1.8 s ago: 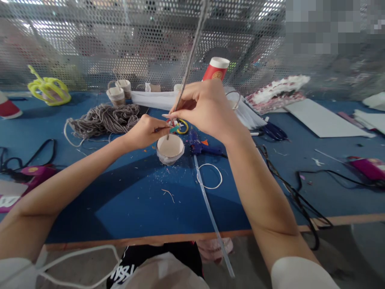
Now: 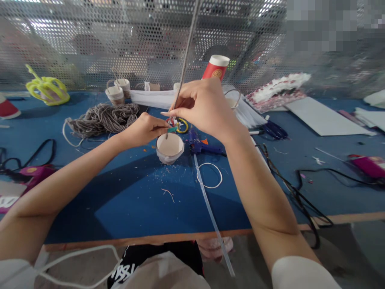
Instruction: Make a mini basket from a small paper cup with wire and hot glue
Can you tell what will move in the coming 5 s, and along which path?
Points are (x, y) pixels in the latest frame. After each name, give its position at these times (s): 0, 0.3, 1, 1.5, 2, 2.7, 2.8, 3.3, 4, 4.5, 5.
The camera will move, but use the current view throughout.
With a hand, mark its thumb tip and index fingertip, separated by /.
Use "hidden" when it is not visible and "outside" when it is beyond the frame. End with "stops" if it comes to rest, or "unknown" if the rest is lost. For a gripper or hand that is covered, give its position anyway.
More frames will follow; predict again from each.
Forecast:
long wire wrapped in grey yarn: (185, 63) (182, 63) (174, 64) (176, 64) (179, 64) (178, 64) (178, 64) (176, 64) (175, 62) (186, 59) (184, 59)
left hand: (170, 128)/(167, 133) (171, 127)/(162, 137) (170, 129)/(173, 130) (169, 127)/(167, 134) (169, 127)/(166, 134) (170, 128)/(164, 137) (170, 127)/(160, 137) (169, 124)/(171, 126) (170, 128)/(172, 127) (168, 128)/(172, 128) (167, 128)/(167, 133)
right hand: (169, 114)/(174, 116) (167, 115)/(173, 116) (165, 115)/(172, 116) (165, 117)/(172, 118) (166, 117)/(173, 119) (167, 113)/(168, 116) (166, 113)/(168, 115) (170, 108)/(172, 102) (165, 107)/(163, 104) (166, 111)/(167, 112) (165, 110)/(167, 111)

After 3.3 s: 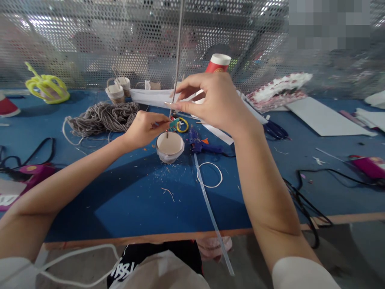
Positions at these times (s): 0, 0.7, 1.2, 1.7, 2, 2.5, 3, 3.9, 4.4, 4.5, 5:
small cut-down paper cup: (170, 148) (170, 148) (170, 148) (170, 148) (170, 148) (170, 148) (170, 148) (172, 139) stops
long wire wrapped in grey yarn: (177, 62) (176, 60) (187, 57) (186, 57) (186, 58) (183, 59) (185, 60) (191, 54) (185, 51) (183, 50) (187, 53)
left hand: (170, 123)/(171, 125) (170, 127)/(173, 126) (169, 127)/(172, 127) (168, 127)/(167, 132) (167, 128)/(165, 132) (169, 126)/(164, 134) (168, 126)/(163, 134) (166, 154)/(179, 126) (176, 151)/(170, 127) (177, 152)/(170, 127) (178, 150)/(173, 122)
right hand: (171, 107)/(173, 100) (166, 106)/(163, 102) (167, 110)/(168, 111) (166, 109)/(168, 110) (164, 109)/(170, 112) (164, 108)/(171, 111) (163, 109)/(171, 111) (167, 103)/(172, 106) (158, 109)/(165, 107) (156, 106)/(164, 112) (156, 104)/(160, 114)

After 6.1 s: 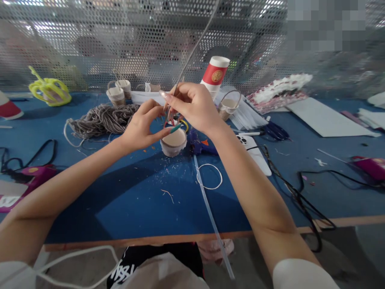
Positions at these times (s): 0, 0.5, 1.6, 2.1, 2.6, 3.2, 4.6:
long wire wrapped in grey yarn: (189, 58) (190, 57) (200, 65) (202, 64) (212, 64) (193, 61) (201, 63)
left hand: (171, 129)/(167, 115) (168, 123)/(167, 121) (165, 124)/(164, 125) (167, 126)/(164, 129) (167, 145)/(173, 130) (174, 158)/(181, 129) (181, 146)/(184, 139)
right hand: (160, 92)/(168, 106) (159, 92)/(170, 104) (163, 98)/(172, 105) (165, 98)/(173, 107) (171, 107)/(178, 117) (172, 120)/(179, 124) (170, 114)/(182, 121)

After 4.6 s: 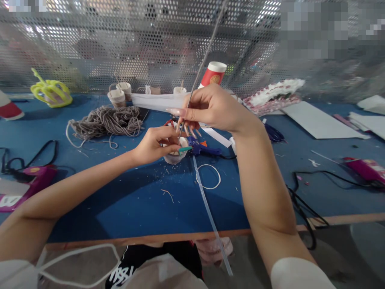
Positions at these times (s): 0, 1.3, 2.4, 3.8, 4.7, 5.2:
long wire wrapped in grey yarn: (200, 69) (190, 79) (190, 89) (186, 104) (180, 102) (180, 93)
left hand: (181, 147)/(184, 140) (182, 146)/(183, 139) (181, 143)/(181, 142) (178, 149)/(172, 149) (176, 156)/(178, 150) (174, 164)/(182, 121)
right hand: (172, 116)/(182, 123) (169, 108)/(180, 115) (173, 96)/(182, 107) (177, 111)/(180, 113) (167, 124)/(182, 128) (162, 124)/(176, 127)

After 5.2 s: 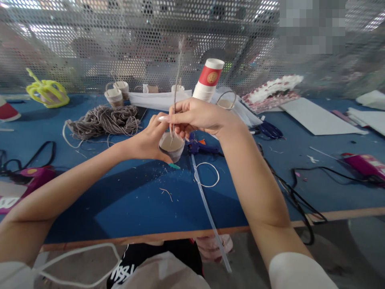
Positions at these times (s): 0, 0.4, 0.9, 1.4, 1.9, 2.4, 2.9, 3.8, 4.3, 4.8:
small cut-down paper cup: (172, 148) (173, 147) (174, 151) (171, 152) (172, 153) (170, 153) stops
long wire wrapped in grey yarn: (176, 91) (177, 87) (188, 85) (209, 97) (206, 96) (211, 95) (215, 113) (210, 163) (200, 172) (204, 171)
left hand: (172, 162)/(179, 119) (170, 158)/(178, 126) (170, 166)/(183, 132) (165, 164)/(183, 140) (164, 166)/(182, 137) (162, 164)/(181, 140) (157, 165)/(177, 146) (156, 165)/(173, 151) (156, 166)/(176, 152) (155, 166)/(176, 151)
right hand: (159, 122)/(173, 125) (159, 122)/(170, 123) (156, 115)/(167, 121) (167, 123)/(174, 126) (166, 115)/(171, 121) (166, 115)/(175, 118) (158, 135)/(165, 124) (162, 137)/(168, 141) (160, 135)/(166, 142) (159, 138)/(166, 140)

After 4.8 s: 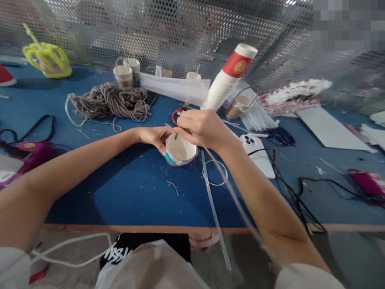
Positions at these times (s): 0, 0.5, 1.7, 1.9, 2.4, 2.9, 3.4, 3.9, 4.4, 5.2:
long wire wrapped in grey yarn: (220, 171) (232, 132) (233, 129) (233, 127) (235, 137) (236, 145) (234, 161) (232, 167) (239, 149) (240, 151)
right hand: (174, 128)/(181, 132) (186, 144)/(176, 128) (184, 142)/(175, 135) (183, 141)/(174, 135) (184, 141)/(174, 135) (185, 141)/(175, 132) (184, 140)/(174, 134) (182, 140)/(173, 132) (185, 144)/(172, 126) (182, 142)/(173, 130)

